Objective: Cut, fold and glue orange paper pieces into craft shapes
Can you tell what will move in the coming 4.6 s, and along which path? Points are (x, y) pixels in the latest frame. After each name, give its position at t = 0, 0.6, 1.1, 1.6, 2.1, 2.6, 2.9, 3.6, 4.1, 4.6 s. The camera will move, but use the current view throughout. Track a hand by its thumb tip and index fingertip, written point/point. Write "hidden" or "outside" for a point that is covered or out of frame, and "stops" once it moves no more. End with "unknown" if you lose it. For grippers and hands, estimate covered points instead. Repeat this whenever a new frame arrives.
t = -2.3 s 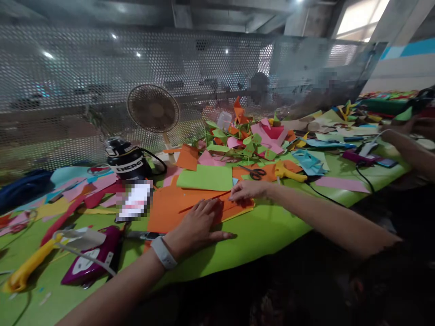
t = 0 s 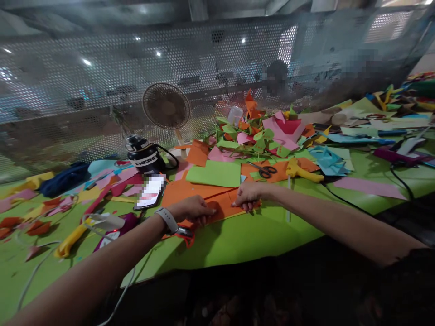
folded orange paper piece: (221, 201) (217, 199) (217, 190) (216, 179) (217, 186) (219, 187) (221, 185) stops
left hand: (224, 212)/(205, 222) (207, 173)/(200, 186) (215, 179)/(217, 182) (215, 175)/(214, 177) (219, 182)/(219, 186) (220, 182)/(222, 186) (222, 181)/(224, 181) (226, 180)/(227, 182) (226, 177)/(226, 181) (225, 177)/(225, 178)
right hand: (229, 210)/(242, 208) (236, 188)/(234, 186) (231, 173)/(228, 175) (241, 168)/(223, 165) (232, 179)/(223, 180) (231, 182)/(225, 182) (227, 175)/(226, 176) (225, 169)/(226, 159) (220, 171)/(220, 157) (221, 172)/(224, 162)

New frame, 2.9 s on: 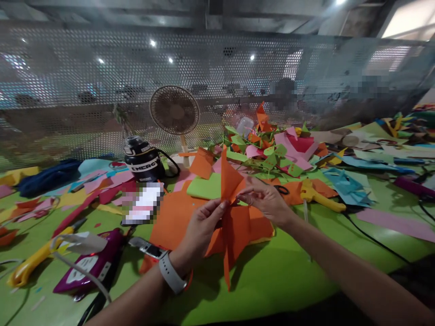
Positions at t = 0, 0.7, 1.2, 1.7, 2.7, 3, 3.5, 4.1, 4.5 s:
left hand: (233, 204)/(233, 203) (239, 205)/(237, 204) (237, 199)/(235, 202) (238, 200)/(235, 199) (228, 196)/(229, 206) (230, 200)/(228, 208) (235, 202)/(231, 212) (236, 208)/(235, 209) (241, 204)/(236, 214)
right hand: (239, 197)/(236, 197) (238, 191)/(238, 177) (230, 191)/(229, 172) (232, 193)/(234, 179) (236, 189)/(236, 167) (237, 193)/(235, 187) (234, 195)/(238, 196) (236, 190)/(239, 192) (232, 195)/(236, 196)

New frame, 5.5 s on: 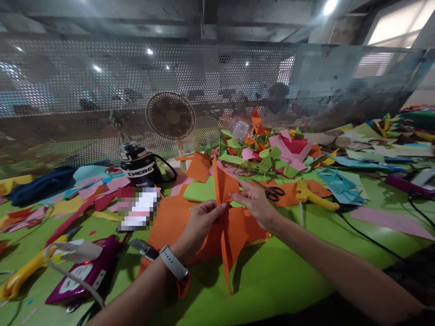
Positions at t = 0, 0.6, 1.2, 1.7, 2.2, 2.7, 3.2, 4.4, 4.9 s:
folded orange paper piece: (228, 211) (227, 211) (225, 216) (228, 221) (228, 221) (227, 215) (222, 210) stops
left hand: (232, 205)/(228, 213) (230, 205)/(229, 208) (232, 206)/(229, 212) (234, 212)/(232, 213) (230, 216)/(231, 215) (228, 215)/(225, 215) (224, 207)/(221, 209) (220, 207)/(216, 214) (221, 209)/(217, 215)
right hand: (228, 195)/(226, 178) (228, 198)/(230, 187) (233, 202)/(232, 178) (235, 205)/(229, 184) (236, 204)/(230, 184) (236, 196)/(232, 179) (223, 209)/(237, 211) (230, 215)/(224, 208) (231, 221)/(226, 217)

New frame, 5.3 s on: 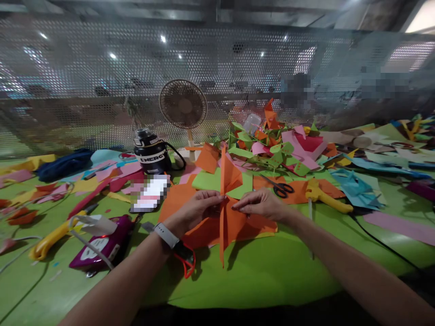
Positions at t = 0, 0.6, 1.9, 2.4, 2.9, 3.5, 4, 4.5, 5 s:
left hand: (228, 200)/(225, 203) (235, 201)/(224, 209) (234, 197)/(225, 206) (231, 196)/(225, 202) (236, 203)/(233, 201) (232, 196)/(228, 199) (236, 201)/(233, 204) (233, 198)/(230, 200) (235, 196)/(230, 197)
right hand: (239, 212)/(233, 208) (237, 214)/(230, 212) (229, 203)/(241, 209) (233, 206)/(243, 212) (233, 207)/(236, 215) (234, 205)/(239, 212) (233, 202)/(239, 210) (237, 205)/(231, 206) (246, 182)/(241, 189)

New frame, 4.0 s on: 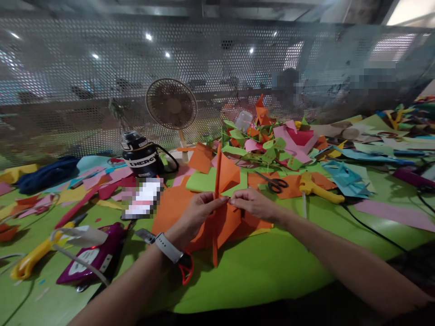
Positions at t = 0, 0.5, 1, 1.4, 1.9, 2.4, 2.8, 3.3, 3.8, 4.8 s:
folded orange paper piece: (222, 199) (219, 198) (220, 196) (227, 199) (223, 199) (226, 199) (230, 210) (221, 211) (225, 170) (211, 200)
left hand: (231, 200)/(228, 203) (227, 198)/(225, 200) (229, 196)/(225, 196) (235, 204)/(229, 192) (225, 190)/(225, 192) (231, 197)/(225, 201) (236, 208)/(232, 212) (209, 212)/(202, 214) (184, 175)/(186, 176) (213, 183)/(214, 184)
right hand: (228, 201)/(234, 209) (232, 204)/(227, 206) (240, 180)/(236, 188) (235, 184)/(240, 196) (232, 192)/(233, 200) (251, 165)/(242, 173) (235, 200)/(238, 206) (242, 203)/(243, 208) (241, 191)/(237, 180) (234, 203)/(225, 188)

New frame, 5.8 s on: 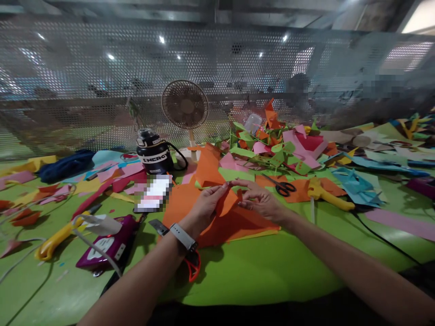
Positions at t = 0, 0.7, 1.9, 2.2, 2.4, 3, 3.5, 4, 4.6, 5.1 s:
left hand: (233, 184)/(231, 191) (233, 185)/(236, 187) (238, 191)/(236, 191) stops
right hand: (238, 206)/(238, 210) (237, 195)/(242, 204) (239, 191)/(245, 196) (238, 193)/(243, 197) (236, 195)/(242, 198) (236, 195)/(242, 200) (235, 195)/(242, 201) (234, 196)/(241, 206) stops

